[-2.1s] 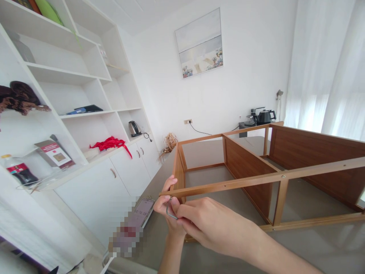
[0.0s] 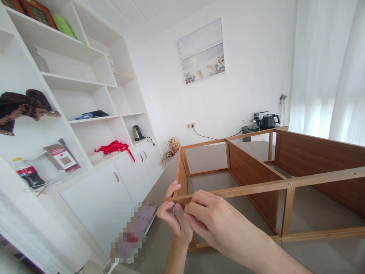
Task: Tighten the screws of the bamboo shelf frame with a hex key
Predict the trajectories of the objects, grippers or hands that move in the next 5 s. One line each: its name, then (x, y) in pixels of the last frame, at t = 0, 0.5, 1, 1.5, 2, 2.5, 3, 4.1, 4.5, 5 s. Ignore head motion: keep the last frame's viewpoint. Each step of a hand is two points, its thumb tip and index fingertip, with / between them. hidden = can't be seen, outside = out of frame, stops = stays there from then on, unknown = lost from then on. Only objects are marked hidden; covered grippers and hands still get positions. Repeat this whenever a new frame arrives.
right hand: (188, 215)/(195, 228) (188, 211)/(188, 221) (189, 218)/(192, 229) (191, 215)/(198, 227) (190, 216)/(198, 225) (189, 212)/(196, 225) (189, 221)/(192, 231) (191, 217)/(198, 228) stops

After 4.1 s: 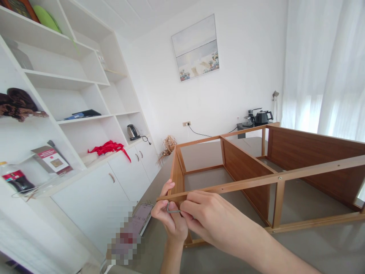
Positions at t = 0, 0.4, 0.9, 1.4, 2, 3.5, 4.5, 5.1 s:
small silver hex key: (173, 212) (172, 212) (173, 212) (171, 210) (172, 213) (173, 210) (174, 214) (173, 228)
right hand: (184, 215)/(191, 225) (183, 216)/(191, 226) (183, 215)/(190, 224) (180, 215)/(188, 224) (185, 216)/(191, 226) (184, 209)/(190, 220) (188, 215)/(195, 227) (186, 222)/(193, 235)

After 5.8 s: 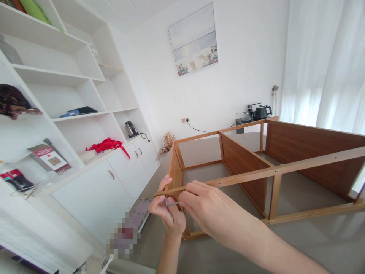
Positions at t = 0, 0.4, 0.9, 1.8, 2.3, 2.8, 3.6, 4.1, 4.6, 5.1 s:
right hand: (187, 206)/(190, 215) (185, 208)/(190, 217) (180, 204)/(184, 216) (181, 204)/(187, 218) (183, 205)/(191, 221) (185, 208)/(192, 225) (183, 214)/(187, 226) (184, 209)/(187, 218) (183, 206)/(187, 214) (184, 203)/(187, 214)

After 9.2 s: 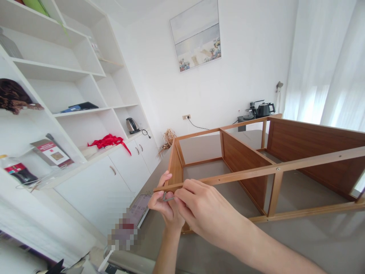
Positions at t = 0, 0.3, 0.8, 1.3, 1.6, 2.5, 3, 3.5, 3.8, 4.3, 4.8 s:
right hand: (178, 200)/(184, 210) (181, 200)/(184, 211) (181, 200)/(186, 209) (180, 201)/(187, 210) (177, 199)/(182, 209) (177, 201)/(180, 215) (178, 205)/(184, 217) (181, 208)/(186, 217) (184, 206)/(188, 217) (186, 207)/(189, 217) (185, 205)/(187, 215)

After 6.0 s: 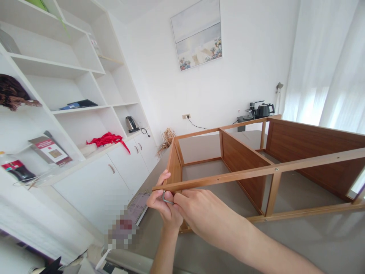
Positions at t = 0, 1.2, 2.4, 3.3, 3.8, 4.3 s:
right hand: (184, 207)/(181, 214) (185, 199)/(184, 204) (181, 206)/(185, 215) (181, 201)/(187, 207) (179, 199)/(187, 208) (180, 203)/(183, 211)

